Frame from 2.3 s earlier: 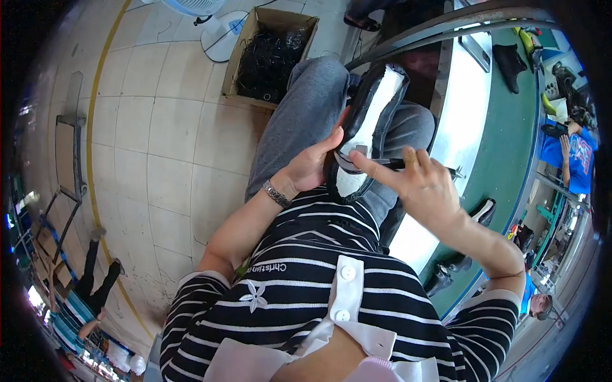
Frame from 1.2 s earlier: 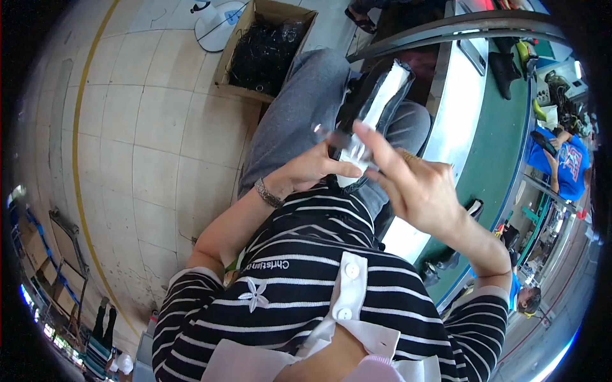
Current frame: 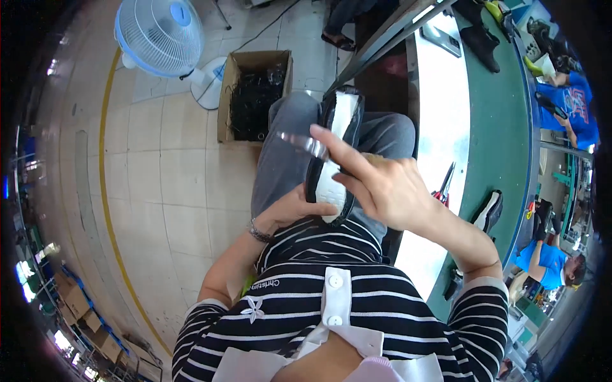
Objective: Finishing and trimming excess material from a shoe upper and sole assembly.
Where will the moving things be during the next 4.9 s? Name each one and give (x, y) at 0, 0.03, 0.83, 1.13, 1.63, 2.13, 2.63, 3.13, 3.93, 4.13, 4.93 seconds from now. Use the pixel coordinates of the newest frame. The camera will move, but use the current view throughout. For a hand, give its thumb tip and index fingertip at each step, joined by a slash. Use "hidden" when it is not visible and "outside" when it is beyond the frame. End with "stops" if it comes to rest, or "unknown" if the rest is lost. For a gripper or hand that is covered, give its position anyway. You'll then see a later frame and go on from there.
black ankle boot with white insole: (335, 158) (337, 155) (366, 133) (355, 127) (416, 144) (504, 187) stops
green-handled lasting pliers: (327, 155) (331, 148) (436, 154) (446, 162) (446, 162) (446, 162) (448, 151) (446, 147) (441, 142) stops
left hand: (335, 208)/(338, 185) (336, 209)/(338, 183) (353, 184)/(340, 90) (346, 191)/(346, 123) (352, 151)/(341, 103) (296, 135)/(285, 108) (299, 130)/(289, 103) (294, 128)/(284, 102) (278, 115)/(267, 93) (271, 120)/(259, 98) (276, 126)/(264, 103)
right hand: (351, 177)/(326, 132) (346, 170)/(328, 121) (435, 171)/(448, 153) (376, 194)/(398, 142) (413, 189)/(429, 161) (460, 174)/(471, 173) (427, 172)/(447, 166) (418, 158)/(433, 156) (415, 157)/(427, 154) (413, 155)/(425, 152) (490, 204)/(493, 173)

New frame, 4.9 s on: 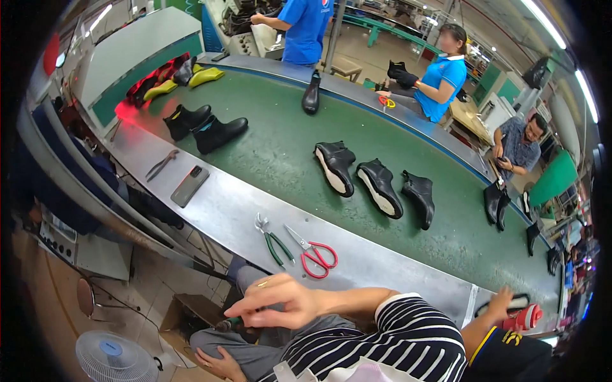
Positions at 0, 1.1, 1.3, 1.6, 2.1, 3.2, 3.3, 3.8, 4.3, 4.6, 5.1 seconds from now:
right hand: (252, 320)/(231, 305) outside/(332, 378) (280, 364)/(278, 364) (271, 315)/(271, 313) (265, 308)/(263, 312) (271, 299)/(270, 306) (271, 299)/(270, 306) (270, 299)/(269, 306) (261, 290)/(257, 295) (218, 172)/(213, 171) (205, 144)/(211, 139)

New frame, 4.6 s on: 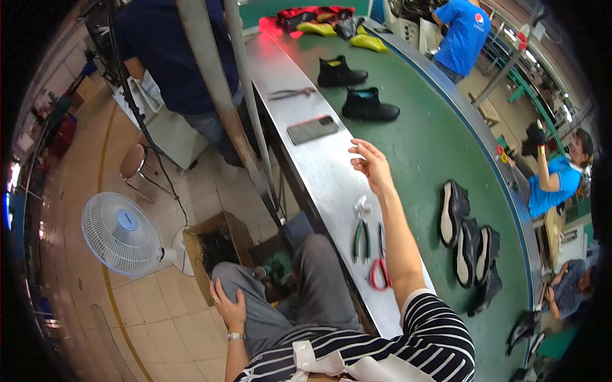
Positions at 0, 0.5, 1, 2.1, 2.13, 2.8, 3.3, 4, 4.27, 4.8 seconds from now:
green-handled lasting pliers: (361, 227) (361, 227) (361, 227) (370, 227) (370, 227) (282, 293) (284, 286) (279, 280) (259, 267) (258, 278)
black ankle boot with white insole: (369, 107) (376, 115) (389, 160) (244, 310) (245, 311) (275, 307) stops
left hand: (238, 293)/(216, 280) (249, 291)/(228, 277) (251, 278)/(227, 257) (231, 318)/(234, 306) (231, 316)/(238, 306) (256, 279)/(245, 260) (256, 269)/(258, 257) (256, 265)/(256, 256) (255, 268)/(252, 256) (250, 268)/(247, 254)
right hand: (360, 146)/(353, 141) (349, 107)/(356, 105) (404, 113)/(406, 128) (364, 228)/(378, 212) (365, 227)/(376, 215) (283, 299)/(277, 277) (283, 293)/(275, 269) (297, 291)/(280, 269) (280, 280)/(261, 245) (278, 282)/(255, 252)

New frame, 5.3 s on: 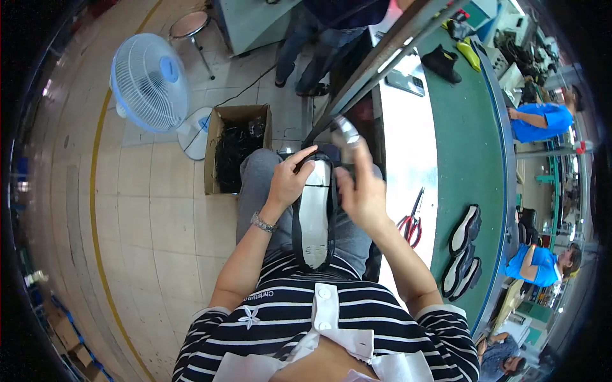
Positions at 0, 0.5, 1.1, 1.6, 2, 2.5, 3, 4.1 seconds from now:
green-handled lasting pliers: (348, 148) (403, 174) (403, 183) (403, 183) (403, 183) (403, 183) (403, 183) (412, 196)
black ankle boot with white insole: (315, 210) (307, 211) (301, 211) (301, 212) (311, 214) (309, 211) (311, 215) (343, 184)
red-handled scissors: (411, 223) (411, 223) (408, 225) (373, 240) (350, 257) (343, 246) (410, 238) (407, 240)
left hand: (312, 163)/(314, 148) (305, 166)/(305, 149) (294, 170)/(293, 149) (292, 192)/(287, 180) (299, 204)/(290, 188) (294, 204)/(271, 179) (319, 190)/(317, 183) (366, 196)/(371, 175)
right hand: (339, 173)/(358, 136) (390, 179)/(411, 167) (395, 234)/(405, 232) (363, 239)/(341, 240) (353, 248)/(336, 274) (330, 240)/(332, 261) (400, 239)/(407, 242) (410, 200)/(408, 188)

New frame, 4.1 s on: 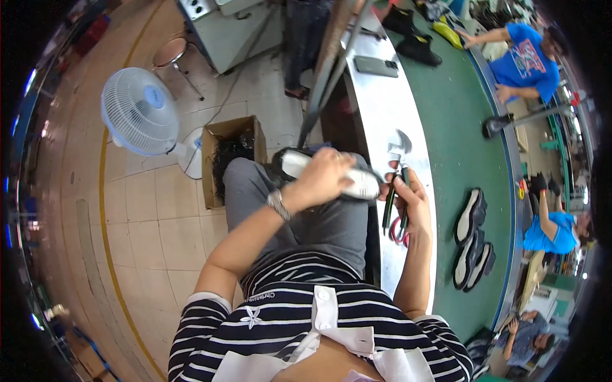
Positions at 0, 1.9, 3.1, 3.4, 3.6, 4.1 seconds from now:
green-handled lasting pliers: (397, 177) (374, 158) (358, 150) (342, 153) (340, 153) (334, 141)
black ankle boot with white insole: (325, 175) (320, 165) (322, 161) (326, 161) (327, 160) (322, 161)
left hand: (351, 183)/(354, 162) (344, 178)/(344, 148) (341, 172)/(334, 146) (321, 172)/(323, 148) (323, 173)/(323, 153) (306, 179)/(307, 147)
right hand: (396, 180)/(392, 169) (365, 159)/(371, 135) (362, 167)/(355, 132) (351, 169)/(348, 132) (346, 175)/(346, 138) (326, 166)/(336, 128)

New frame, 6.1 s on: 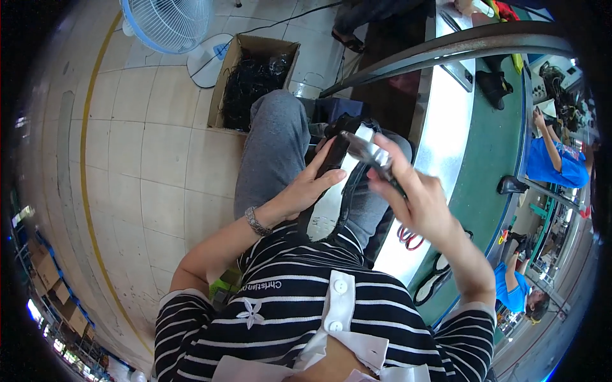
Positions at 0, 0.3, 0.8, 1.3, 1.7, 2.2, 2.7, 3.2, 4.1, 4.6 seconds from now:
green-handled lasting pliers: (378, 162) (382, 154) (352, 165) (340, 184) (335, 195) (325, 207) (319, 219) (309, 258) (417, 206) (425, 198)
black ankle boot with white insole: (337, 181) (337, 181) (334, 181) (334, 182) (334, 181) (340, 181) (340, 179) (335, 181) (354, 183) (425, 178)
left hand: (342, 173)/(336, 144) (341, 174)/(334, 139) (342, 182)/(331, 136) (325, 196)/(327, 153) (328, 195)/(321, 155) (326, 228)/(331, 213) (313, 229)/(323, 210) (318, 237)/(326, 219) (358, 213)/(353, 148) (389, 212)/(434, 146)
right hand: (377, 189)/(377, 136) (374, 167)/(381, 126) (367, 183)/(354, 145) (350, 204)/(341, 169) (347, 215)/(342, 176) (349, 224)/(326, 192) (349, 231)/(317, 207) (332, 250)/(303, 250) (402, 215)/(422, 202) (417, 203)/(432, 194)

